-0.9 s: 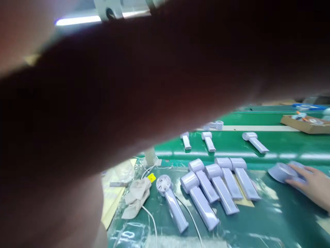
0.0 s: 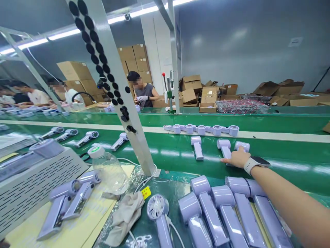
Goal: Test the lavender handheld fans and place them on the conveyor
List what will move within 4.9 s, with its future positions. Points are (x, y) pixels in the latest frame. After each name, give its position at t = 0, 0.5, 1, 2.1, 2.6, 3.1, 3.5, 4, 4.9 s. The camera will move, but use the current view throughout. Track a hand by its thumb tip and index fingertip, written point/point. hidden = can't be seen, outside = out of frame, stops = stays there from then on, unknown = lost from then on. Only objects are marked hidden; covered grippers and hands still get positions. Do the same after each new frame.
lavender handheld fan: (161, 222) (161, 222) (181, 188) outside outside outside outside outside outside
lavender handheld fan: (225, 149) (239, 169) (274, 219) outside stops
lavender handheld fan: (241, 148) (259, 167) (290, 203) (258, 245) stops
off-white wiping cloth: (125, 217) (125, 217) (125, 217) (125, 217) (125, 217) (132, 205) outside (134, 247) (127, 190)

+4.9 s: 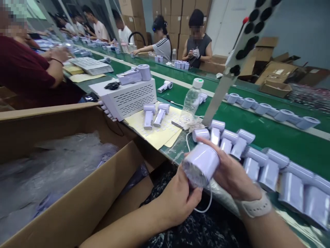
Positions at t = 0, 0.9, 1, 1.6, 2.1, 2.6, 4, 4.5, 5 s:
lavender handheld fan: (294, 186) (294, 186) (291, 181) (312, 187) (222, 151) (227, 151) (229, 155) (231, 144) (250, 162)
lavender handheld fan: (318, 200) (318, 200) (327, 190) outside (243, 148) (244, 148) (249, 143) (289, 168) (301, 179)
white charging cable: (202, 211) (203, 203) (202, 202) (253, 184) (248, 186) (258, 219) (228, 215) (249, 217) (249, 217)
left hand: (201, 187)/(197, 163) (207, 173)/(205, 177) (202, 163)/(201, 170) (262, 164)/(264, 160) (217, 145)/(218, 149) (224, 147)/(226, 152) (202, 146)/(229, 159) (236, 152)/(230, 145) (258, 184)/(249, 165)
right hand: (217, 149)/(199, 135) (315, 191)/(317, 195) (283, 184)/(299, 185) (307, 196)/(314, 197) (256, 144)/(247, 149) (259, 169)/(249, 182) (241, 182)/(233, 200) (261, 180)/(255, 166) (277, 188)/(271, 171)

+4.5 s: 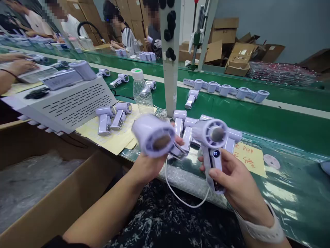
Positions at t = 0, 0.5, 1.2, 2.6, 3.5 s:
lavender handheld fan: (159, 140) (180, 154) (177, 151) (185, 155) (188, 163)
lavender handheld fan: (213, 152) (220, 160) (217, 158) (216, 162) (225, 177)
left hand: (166, 147)/(172, 138) (190, 174)/(190, 155) (187, 166)/(183, 155) (194, 163)/(188, 154) (187, 159)/(195, 160)
right hand: (201, 167)/(201, 152) (213, 172)/(213, 155) (212, 168)/(207, 160) (218, 165)/(209, 161) (228, 163)/(216, 180)

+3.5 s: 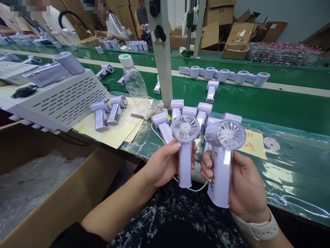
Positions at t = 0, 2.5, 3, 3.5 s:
lavender handheld fan: (223, 158) hidden (242, 147) (200, 168)
left hand: (184, 143)/(193, 145) (157, 125)/(161, 119) (135, 125)/(137, 127) (195, 185)/(185, 183)

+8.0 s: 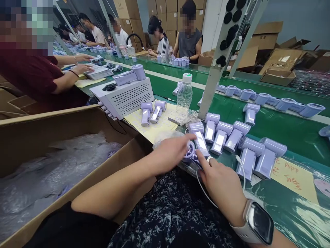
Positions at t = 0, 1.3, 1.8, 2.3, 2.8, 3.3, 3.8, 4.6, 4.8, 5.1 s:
pair of lavender handheld fans: (326, 132) (326, 132) outside (277, 110) (226, 145) (222, 137) (216, 137) (219, 137) (226, 138) (192, 124)
white charging cable: (209, 198) (209, 198) (209, 198) (209, 198) (220, 204) (213, 205) (208, 216) (210, 209) (209, 208) (232, 204)
right hand: (204, 169)/(197, 154) (236, 198)/(228, 190) (309, 125)/(307, 125) (266, 129)/(267, 130) (241, 157)/(242, 160) (216, 180)/(225, 203) (218, 171)/(213, 188) (223, 171)/(222, 195) (221, 169)/(216, 187) (259, 170)/(257, 184)

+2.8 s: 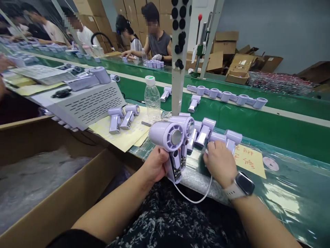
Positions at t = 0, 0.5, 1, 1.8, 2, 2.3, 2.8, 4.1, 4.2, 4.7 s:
pair of lavender handheld fans: (174, 146) (172, 139) (162, 140) (160, 140) (161, 141) (144, 129) (123, 163) (136, 156) stops
off-white wiping cloth: (160, 123) (160, 123) (160, 123) (160, 123) (160, 123) (160, 123) (160, 123) (173, 143) (177, 148) (182, 132)
white charging cable: (193, 201) (183, 205) (178, 217) (179, 209) (181, 208) (201, 199) stops
left hand: (164, 150)/(176, 151) (152, 127)/(175, 143) (145, 140)/(174, 146) (137, 141)/(170, 150) (141, 155)/(177, 156) (125, 135)/(155, 140) (105, 172)/(136, 178) (154, 145)/(163, 173) (156, 148)/(165, 175) (149, 153)/(165, 174)
right hand: (208, 152)/(208, 155) (180, 180)/(190, 200) (183, 171)/(180, 188) (186, 170)/(187, 193) (186, 168)/(184, 186) (217, 163)/(217, 175) (180, 124)/(178, 130) (159, 146)/(155, 130) (159, 150)/(155, 138) (185, 128)/(188, 117)

